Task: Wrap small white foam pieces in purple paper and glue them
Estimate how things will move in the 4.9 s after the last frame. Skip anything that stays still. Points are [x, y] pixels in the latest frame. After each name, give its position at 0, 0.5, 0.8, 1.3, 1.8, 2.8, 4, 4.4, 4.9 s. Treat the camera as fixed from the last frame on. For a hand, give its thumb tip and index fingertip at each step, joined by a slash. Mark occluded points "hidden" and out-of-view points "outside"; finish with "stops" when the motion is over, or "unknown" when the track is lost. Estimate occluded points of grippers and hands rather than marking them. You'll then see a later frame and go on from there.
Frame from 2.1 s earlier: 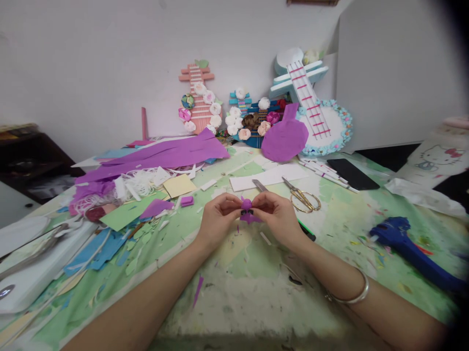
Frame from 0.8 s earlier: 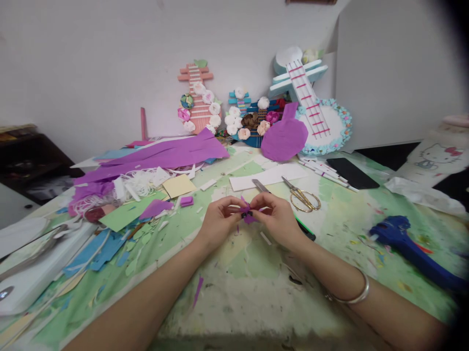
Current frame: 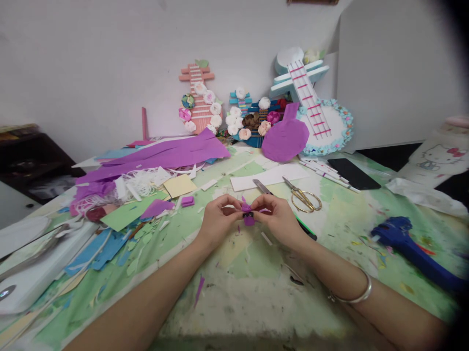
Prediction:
small foam piece wrapped in purple paper: [247, 211] [248, 213] [248, 216] [249, 217] [248, 217] stops
left hand: [249, 213]/[239, 208] [252, 214]/[249, 212] [251, 213]/[249, 212] [253, 218]/[245, 210] [249, 219]/[248, 219] [246, 222]/[247, 222] [249, 220]/[250, 219] [244, 221]/[248, 226] [249, 221]/[249, 215]
right hand: [249, 213]/[252, 211] [247, 214]/[251, 212] [249, 213]/[251, 213] [249, 214]/[252, 215] [251, 218]/[253, 212] [255, 222]/[256, 222] [250, 218]/[253, 216] [262, 219]/[255, 221] [263, 221]/[256, 227]

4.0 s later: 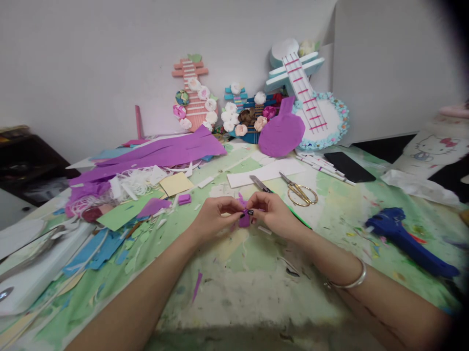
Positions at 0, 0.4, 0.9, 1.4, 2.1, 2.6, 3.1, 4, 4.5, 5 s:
small foam piece wrapped in purple paper: [245, 217] [245, 218] [244, 216] [245, 219] [248, 222] [247, 222] [251, 227] [253, 235] stops
blue hot glue gun: [404, 237] [404, 237] [404, 237] [404, 237] [404, 237] [391, 230] [440, 213] [293, 255] stops
left hand: [245, 215]/[246, 214] [241, 216]/[244, 222] [246, 216]/[245, 211] [246, 217]/[244, 216] [252, 224]/[247, 219] [253, 211]/[243, 207] [258, 219]/[251, 212] [261, 230]/[256, 221] stops
right hand: [246, 213]/[249, 212] [258, 214]/[251, 216] [259, 216]/[252, 222] [267, 194]/[274, 198] [305, 240]/[309, 244] [388, 239]/[407, 236] [432, 239]/[427, 230] [290, 271]/[288, 273] [290, 270]/[286, 266] [290, 270]/[287, 266]

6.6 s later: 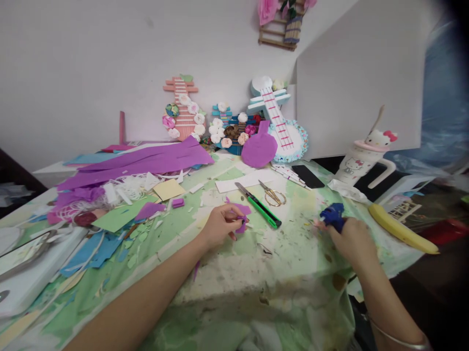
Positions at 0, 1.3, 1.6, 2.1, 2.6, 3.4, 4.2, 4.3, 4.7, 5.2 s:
blue hot glue gun: [334, 217] [333, 228] stops
right hand: [329, 224]/[336, 223] [246, 218]/[249, 217] [246, 223]/[248, 222] [245, 223]/[246, 223] [247, 221]/[245, 222] [248, 216]/[247, 215] stops

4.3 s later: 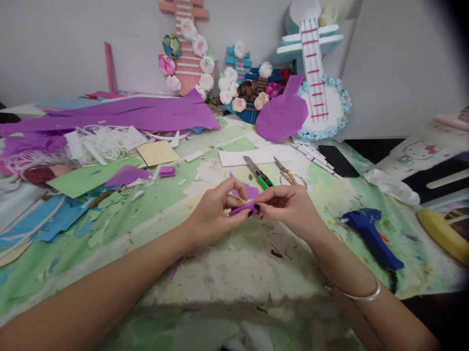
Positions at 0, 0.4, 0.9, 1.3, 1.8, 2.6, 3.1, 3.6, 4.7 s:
small foam piece wrapped in purple paper: [245, 209] [249, 206] [249, 207] [250, 202] [248, 193] [242, 196] [242, 194] [244, 192] [240, 186]
left hand: [252, 212]/[242, 203] [254, 208]/[242, 198] [255, 210]/[243, 199] [254, 202]/[243, 194] [253, 192]/[240, 184] [247, 199]/[243, 191] [246, 199]/[242, 186] [248, 194]/[247, 186] [243, 187]/[237, 176]
right hand: [254, 209]/[255, 207] [260, 205]/[259, 205] [257, 209]/[258, 207] [267, 192]/[262, 197] [265, 196]/[254, 196] [261, 200]/[249, 199] [270, 199]/[261, 199] [328, 184]/[313, 203] [311, 181]/[306, 177]

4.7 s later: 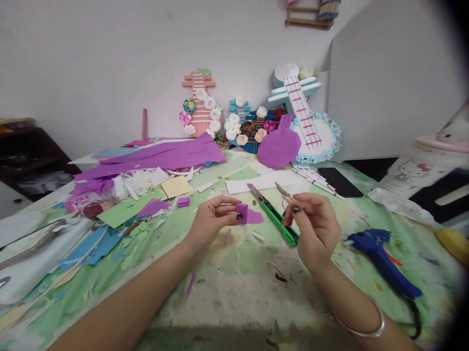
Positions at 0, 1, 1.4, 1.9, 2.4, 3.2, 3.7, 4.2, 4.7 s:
small foam piece wrapped in purple paper: [242, 213] [246, 217] [249, 217] [246, 216] [235, 208] [247, 216] [248, 220] [211, 190] [194, 196]
left hand: [244, 213]/[239, 203] [249, 221]/[244, 212] [249, 227]/[248, 213] [247, 223]/[245, 208] [241, 212]/[237, 198] [243, 214]/[245, 206] [250, 219]/[245, 219] [207, 190]/[205, 187] [176, 192]/[176, 187]
right hand: [296, 206]/[291, 203] [286, 201]/[287, 206] [247, 227]/[258, 234] [256, 222]/[261, 237] [273, 210]/[269, 211] [252, 226]/[253, 212] [252, 229]/[252, 218] [265, 218]/[265, 216] [263, 217]/[261, 215]

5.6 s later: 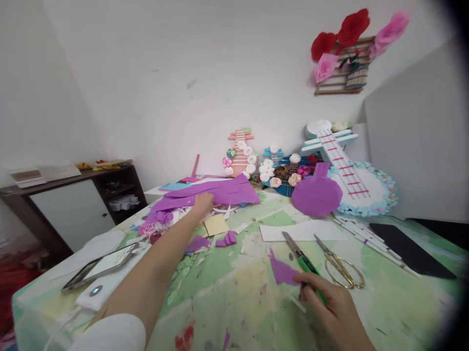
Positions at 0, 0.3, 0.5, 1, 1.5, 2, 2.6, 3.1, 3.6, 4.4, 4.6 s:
small purple paper scrap: [284, 272] [284, 272] [284, 272] [284, 272] [284, 272] [284, 272] [284, 272] [281, 271] [285, 260] [271, 265] [274, 281]
small white foam piece: [242, 227] [242, 227] [242, 227] [242, 227] [242, 227] [242, 227] [242, 227] [243, 227] [241, 229] [247, 259] [256, 263]
left hand: [220, 198]/[218, 193] [215, 188]/[213, 186] [218, 195]/[216, 192] [284, 301]/[290, 305] [280, 328]/[284, 338] outside [257, 303]/[259, 304] [243, 229]/[242, 227] [240, 228]/[238, 226] [246, 258]/[249, 254] [255, 263]/[252, 253]
right hand: [303, 285]/[293, 284] [303, 282]/[295, 278] [309, 279]/[301, 277] [289, 305]/[291, 316] [283, 316]/[294, 331] [278, 326]/[284, 342] [293, 301]/[286, 304] [294, 278]/[289, 276] [285, 262]/[279, 253] [270, 252]/[273, 256] [272, 262]/[271, 261]

